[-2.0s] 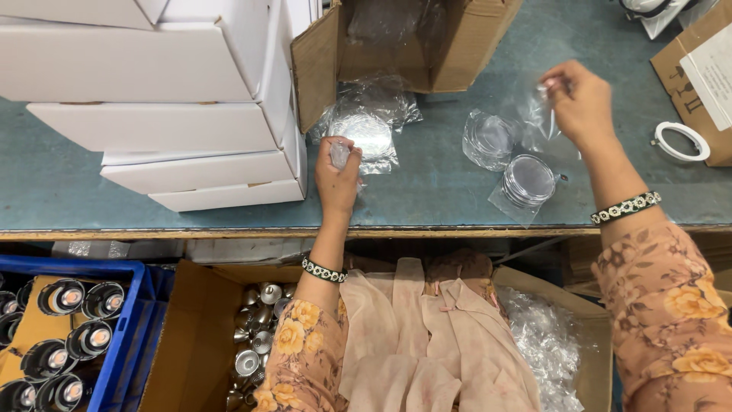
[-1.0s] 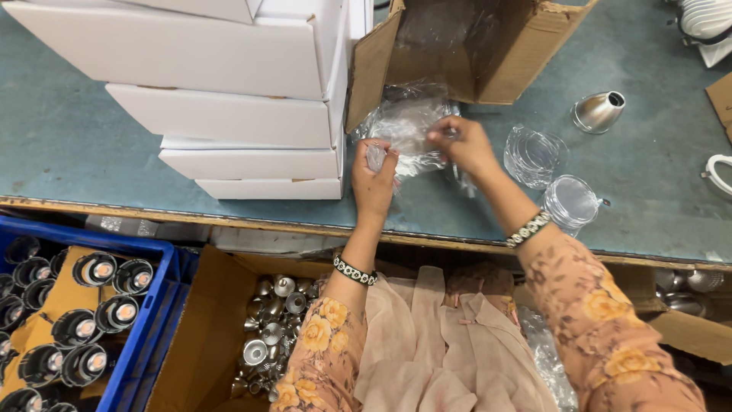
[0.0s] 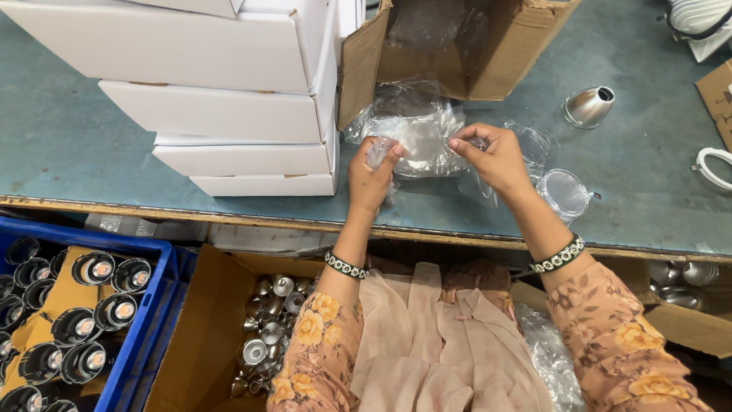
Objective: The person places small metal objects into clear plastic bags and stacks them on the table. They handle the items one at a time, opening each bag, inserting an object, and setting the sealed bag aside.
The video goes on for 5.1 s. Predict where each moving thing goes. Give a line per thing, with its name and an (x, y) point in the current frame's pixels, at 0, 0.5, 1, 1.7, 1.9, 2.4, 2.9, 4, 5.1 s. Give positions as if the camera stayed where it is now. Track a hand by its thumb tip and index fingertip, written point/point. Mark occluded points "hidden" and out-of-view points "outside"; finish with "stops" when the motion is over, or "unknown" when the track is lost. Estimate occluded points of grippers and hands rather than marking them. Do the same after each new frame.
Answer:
crumpled wad of clear plastic bags: (379, 152) (404, 168) (396, 165) (396, 164) (398, 164) (396, 164) (397, 164) (383, 157) (367, 163)
empty clear plastic bag: (482, 185) (561, 182) (595, 145) (600, 122) (606, 121) (601, 163) (606, 142) (455, 177) hidden
small clear plastic bag: (423, 144) (518, 137) (554, 127) (565, 117) (567, 114) (567, 123) (576, 111) (427, 164) hidden
clear round disc: (416, 142) (509, 142) (553, 131) (551, 132) (549, 132) (543, 141) (529, 147) stops
left hand: (401, 147)/(396, 147) (423, 173)/(421, 154) (417, 166)/(413, 153) (419, 163)/(413, 152) (418, 164)/(413, 154) (417, 164)/(412, 154) (418, 164)/(412, 154) (403, 154)/(400, 151) (372, 158)/(364, 145)
right hand: (454, 142)/(454, 140) (551, 127)/(553, 124) (577, 112)/(585, 106) (588, 96)/(594, 93) (603, 93)/(605, 90) (601, 111)/(603, 111) (618, 90)/(622, 90) (482, 110)/(455, 113) (446, 106)/(460, 101)

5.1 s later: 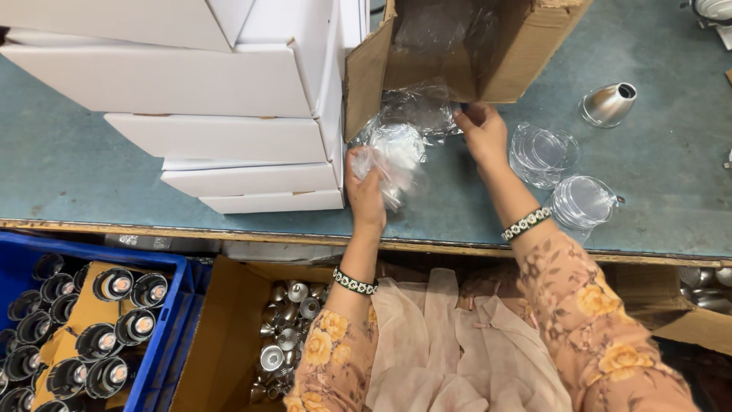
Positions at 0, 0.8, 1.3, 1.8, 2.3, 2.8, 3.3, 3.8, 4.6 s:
crumpled wad of clear plastic bags: (375, 169) (384, 162) (386, 165) (389, 165) (388, 164) (388, 163) (382, 160) (381, 161) (390, 167)
small clear plastic bag: (421, 112) (483, 136) (490, 155) (475, 161) (451, 166) (433, 169) (436, 164) (573, 136) (528, 108)
clear round disc: hidden (480, 136) (497, 155) (477, 160) (448, 169) (429, 173) (433, 167) (564, 139) (534, 149)
small clear plastic bag: hidden (495, 149) (506, 168) (491, 175) (484, 187) stops
small clear plastic bag: hidden (492, 150) (511, 167) (504, 190) (500, 194) stops
left hand: (380, 165)/(371, 151) (386, 166)/(379, 146) (383, 166)/(377, 147) (387, 167)/(381, 149) (389, 168)/(382, 149) (387, 169)/(380, 149) (383, 169)/(376, 148) (382, 169)/(375, 148) (399, 171)/(388, 143)
right hand: (455, 107)/(469, 101) (504, 120)/(502, 118) (531, 125)/(528, 119) (507, 166)/(517, 150) (471, 160)/(476, 150) (438, 173)/(454, 147) (444, 158)/(452, 153) (580, 111)/(588, 107) (558, 86)/(557, 82)

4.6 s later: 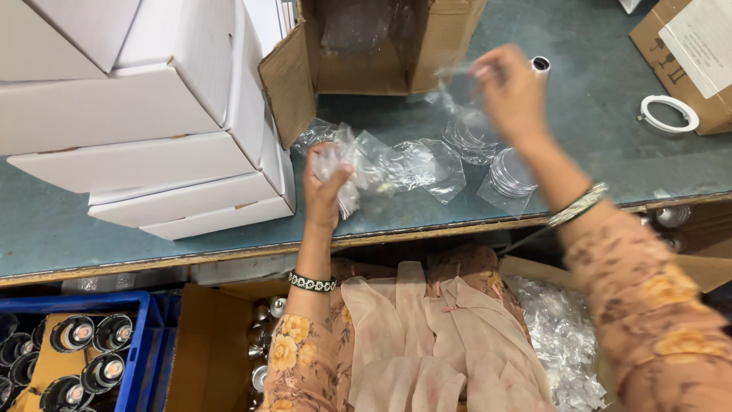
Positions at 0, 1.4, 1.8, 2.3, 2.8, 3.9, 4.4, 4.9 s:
crumpled wad of clear plastic bags: (340, 167) (358, 172) (359, 173) (359, 173) (360, 171) (340, 168) (356, 173) (354, 172)
small clear plastic bag: (409, 166) (409, 166) (409, 166) (409, 166) (409, 166) (386, 168) (384, 151) (370, 154)
clear round disc: (414, 165) (414, 165) (414, 165) (414, 165) (414, 165) (402, 166) (399, 151) (407, 156)
left hand: (349, 170)/(334, 144) (366, 170)/(357, 160) (365, 169)/(356, 160) (363, 169)/(355, 159) (365, 168)/(357, 159) (344, 170)/(331, 150) (371, 171)/(355, 139) (366, 162)/(356, 156)
right hand: (482, 67)/(480, 64) (462, 152)/(458, 97) (458, 147)/(458, 91) (474, 153)/(491, 89) (461, 148)/(457, 115) (411, 184)/(421, 144) (420, 141)/(423, 136) (430, 145)/(429, 126)

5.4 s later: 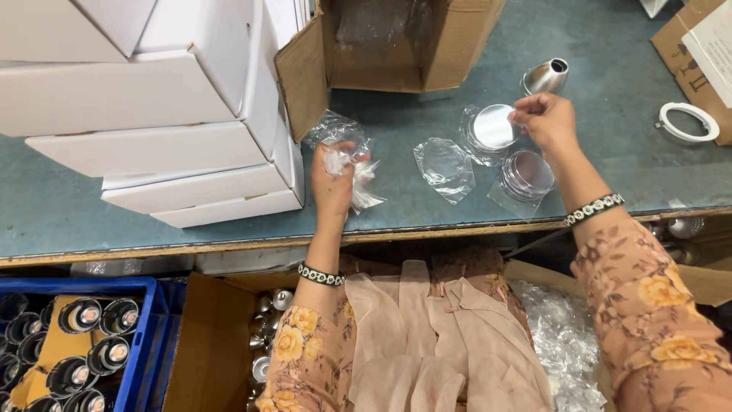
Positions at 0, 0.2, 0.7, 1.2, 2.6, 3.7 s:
small clear plastic bag: (445, 169) (445, 169) (445, 169) (415, 184) (414, 173) (369, 144)
clear round disc: (444, 166) (444, 166) (444, 166) (419, 182) (401, 172) (492, 131)
left hand: (352, 166)/(341, 151) (353, 165)/(341, 147) (368, 161)/(359, 150) (377, 159)/(370, 145) (379, 170)/(376, 159) (351, 165)/(347, 155)
right hand: (511, 114)/(517, 105) (490, 117)/(500, 98) (441, 243)/(435, 187) (445, 178)/(447, 179) (432, 178)/(438, 170) (494, 150)/(500, 141)

